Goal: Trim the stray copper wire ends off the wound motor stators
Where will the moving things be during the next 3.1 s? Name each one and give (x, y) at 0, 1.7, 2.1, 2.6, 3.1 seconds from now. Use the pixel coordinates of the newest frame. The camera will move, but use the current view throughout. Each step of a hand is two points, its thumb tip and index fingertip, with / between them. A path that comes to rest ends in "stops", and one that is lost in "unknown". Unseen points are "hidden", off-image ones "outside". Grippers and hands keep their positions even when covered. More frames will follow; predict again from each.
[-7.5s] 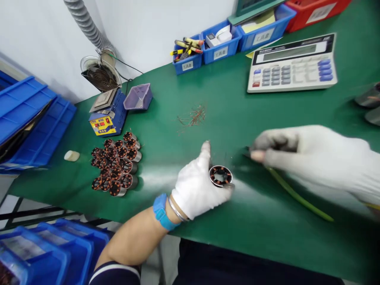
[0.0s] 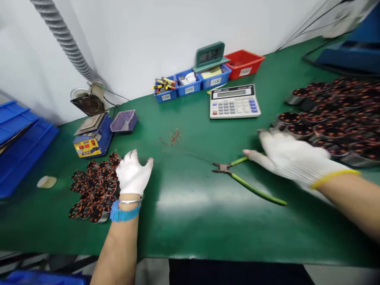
left hand: (148, 158)/(135, 151) (194, 216)/(183, 162) (208, 197)/(175, 153) (194, 191)/(172, 152) (198, 198)/(165, 153)
right hand: (246, 149)/(261, 137) (202, 198)/(193, 176) (188, 173)/(186, 168) (192, 172)/(196, 171) (188, 170)/(192, 163)

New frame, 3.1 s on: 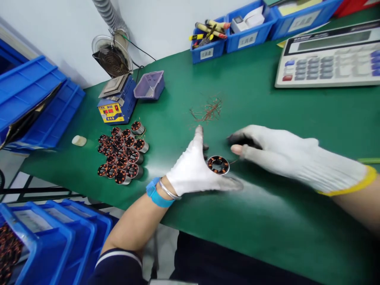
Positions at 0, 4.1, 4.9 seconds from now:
copper-wound motor stator: (218, 165) (234, 170) (226, 160)
left hand: (235, 185)/(197, 127) (234, 172)/(232, 168) (228, 149)/(222, 153)

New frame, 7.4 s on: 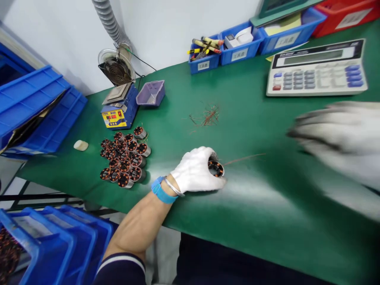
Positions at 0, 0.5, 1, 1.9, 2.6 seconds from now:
green-handled cutting pliers: (365, 146) (365, 146) (319, 170) (270, 158) (264, 162)
left hand: (225, 180)/(217, 165) (224, 165)/(222, 170) (223, 158)/(221, 165) stops

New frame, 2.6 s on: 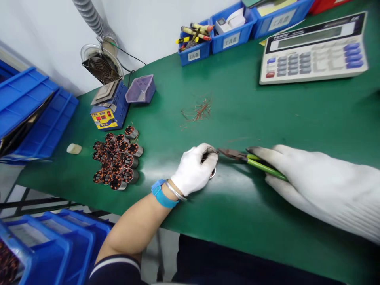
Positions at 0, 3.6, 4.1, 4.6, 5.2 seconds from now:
green-handled cutting pliers: (251, 160) (261, 147) stops
copper-wound motor stator: (208, 165) (210, 159) (216, 165) (211, 170) (220, 180)
left hand: (215, 156)/(214, 159) (227, 164)/(202, 159) (229, 169)/(208, 162) (230, 178)/(203, 169) (231, 174)/(220, 167)

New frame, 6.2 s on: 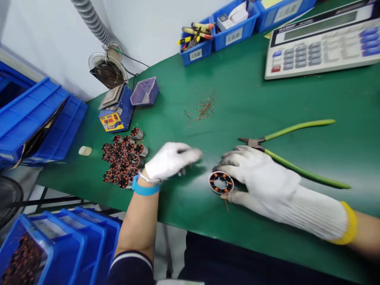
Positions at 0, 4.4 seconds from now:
copper-wound motor stator: (221, 183) (231, 174)
left hand: (202, 151)/(191, 160) (190, 139)/(178, 116)
right hand: (224, 184)/(217, 174) (268, 158)/(272, 132)

